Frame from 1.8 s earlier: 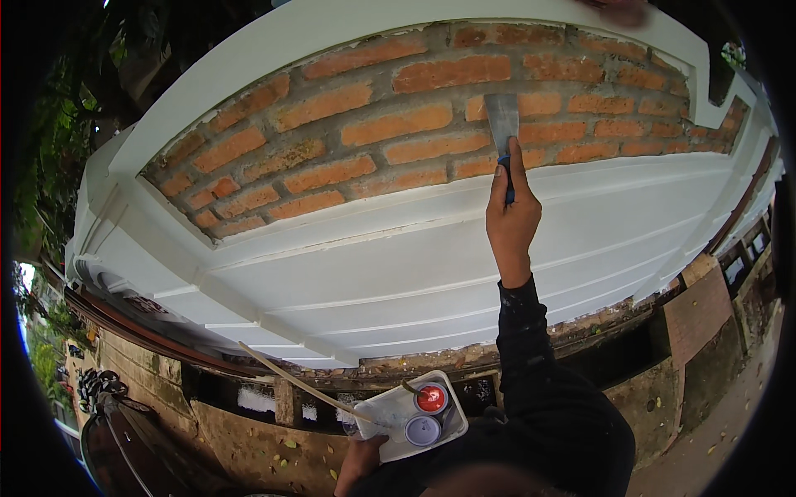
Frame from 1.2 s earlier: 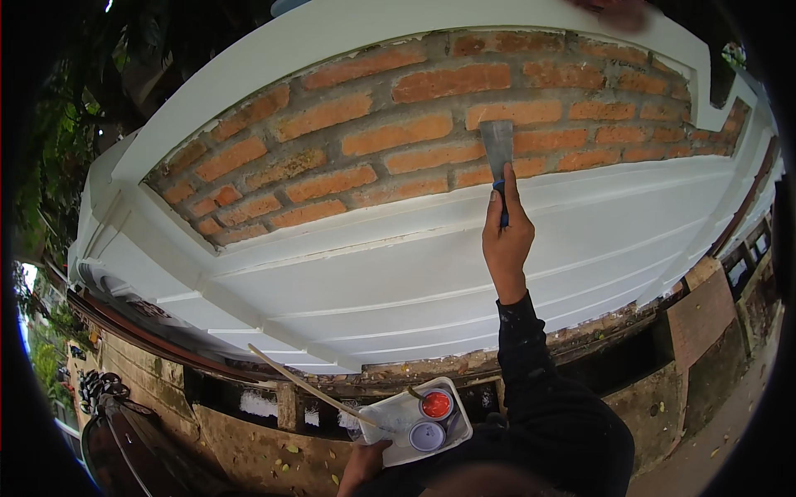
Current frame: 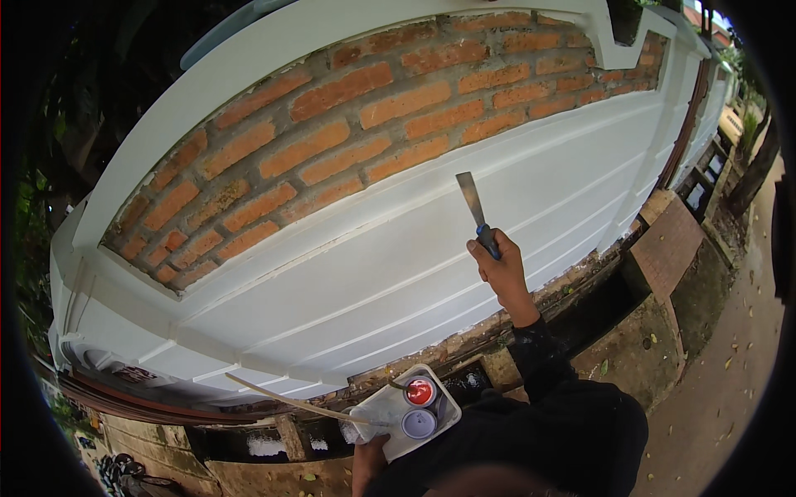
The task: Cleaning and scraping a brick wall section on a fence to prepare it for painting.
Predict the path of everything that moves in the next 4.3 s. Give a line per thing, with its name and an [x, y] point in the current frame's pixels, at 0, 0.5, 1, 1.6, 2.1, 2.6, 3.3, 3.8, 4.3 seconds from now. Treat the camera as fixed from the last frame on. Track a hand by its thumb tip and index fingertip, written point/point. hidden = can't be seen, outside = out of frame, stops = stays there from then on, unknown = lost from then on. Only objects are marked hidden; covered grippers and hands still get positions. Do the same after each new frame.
metal scraper with blue handle: [479, 217] hidden hidden [333, 183] [303, 231] [285, 241] [258, 256] [214, 295] [576, 154]
maroon cloth rag: outside outside [536, 91] [324, 155] [300, 246] [648, 174] [283, 273] [232, 305] [553, 196]
white plastic tray with paint cups: [404, 413] [426, 409] [416, 412] [396, 420] [410, 425] [429, 410] [400, 433] [373, 446] [390, 429]
long wooden paintbrush: [302, 405] [327, 395] [323, 406] [308, 418] [313, 429] [332, 395] [317, 433] [296, 460] [308, 421]
left hand: [385, 436]/[386, 431] [405, 436]/[407, 431] [395, 437]/[396, 429] [378, 445]/[379, 436] [393, 449]/[392, 440] [406, 432]/[407, 421] [384, 456]/[380, 444] [362, 471]/[362, 461] [371, 452]/[372, 441]
right hand: [475, 238]/[480, 245] outside [530, 88]/[533, 78] [328, 192]/[328, 169] [320, 227]/[313, 215] [645, 169]/[654, 163] [267, 256]/[247, 246] [216, 282]/[218, 277] [588, 173]/[591, 171]

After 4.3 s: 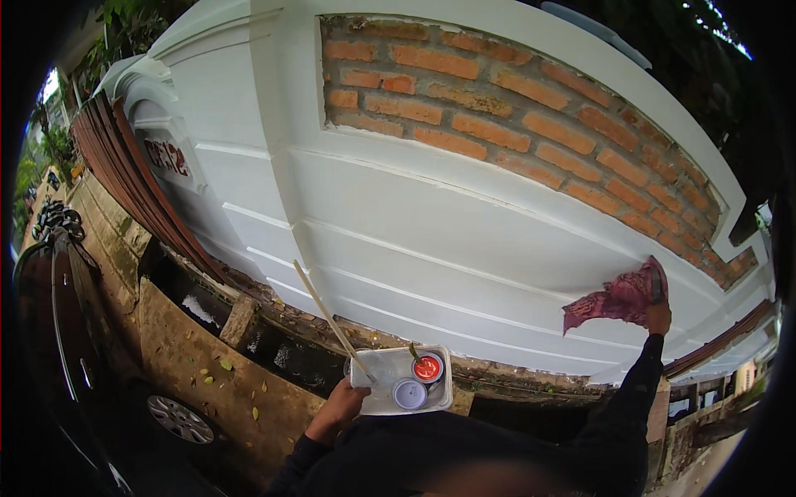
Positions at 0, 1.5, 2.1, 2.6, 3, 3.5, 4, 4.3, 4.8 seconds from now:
metal scraper with blue handle: [655, 283] [658, 32] [682, 94] hidden hidden hidden hidden hidden hidden
maroon cloth rag: [618, 301] [643, 145] stops
white plastic tray with paint cups: [402, 380] [401, 380] [411, 378] [422, 367] [424, 367] [412, 355] [399, 357] [405, 353] [377, 344]
long wooden paintbrush: [331, 323] [318, 335] [329, 325] [339, 310] [342, 302] [374, 273] [378, 276] [378, 276] [336, 268]
left hand: [368, 390]/[373, 381] [368, 393]/[370, 396] [382, 394]/[385, 387] [391, 381]/[395, 372] [389, 383]/[393, 373] [377, 374]/[384, 350] [366, 364]/[371, 340] [376, 362]/[377, 334] [347, 347]/[356, 335]
right hand: [656, 301]/[657, 301] [659, 48]/[672, 46] [691, 77]/[693, 73] [499, 332]/[476, 330] [480, 362]/[454, 352] [456, 365]/[439, 351] [440, 372]/[433, 355] [447, 366]/[437, 350] [417, 358]/[410, 344]

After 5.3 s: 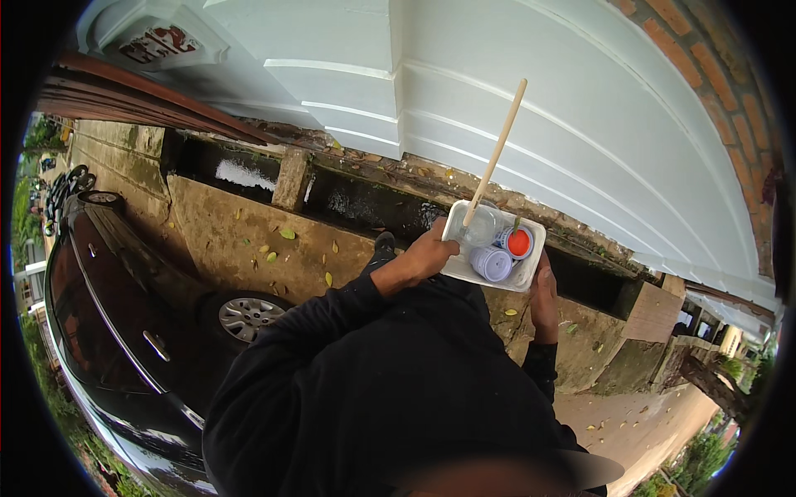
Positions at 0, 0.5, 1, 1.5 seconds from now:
white plastic tray with paint cups: [493, 246] [512, 243] [526, 179] [523, 157]
long wooden paintbrush: [496, 155] [542, 163] [581, 98] [629, 111]
left hand: [458, 247]/[460, 230] [487, 238]/[489, 216] [505, 169]/[505, 156] [496, 143]/[499, 131]
right hand: [544, 266]/[540, 243] [535, 185]/[549, 159] [553, 119]/[553, 118] [586, 100]/[586, 98]

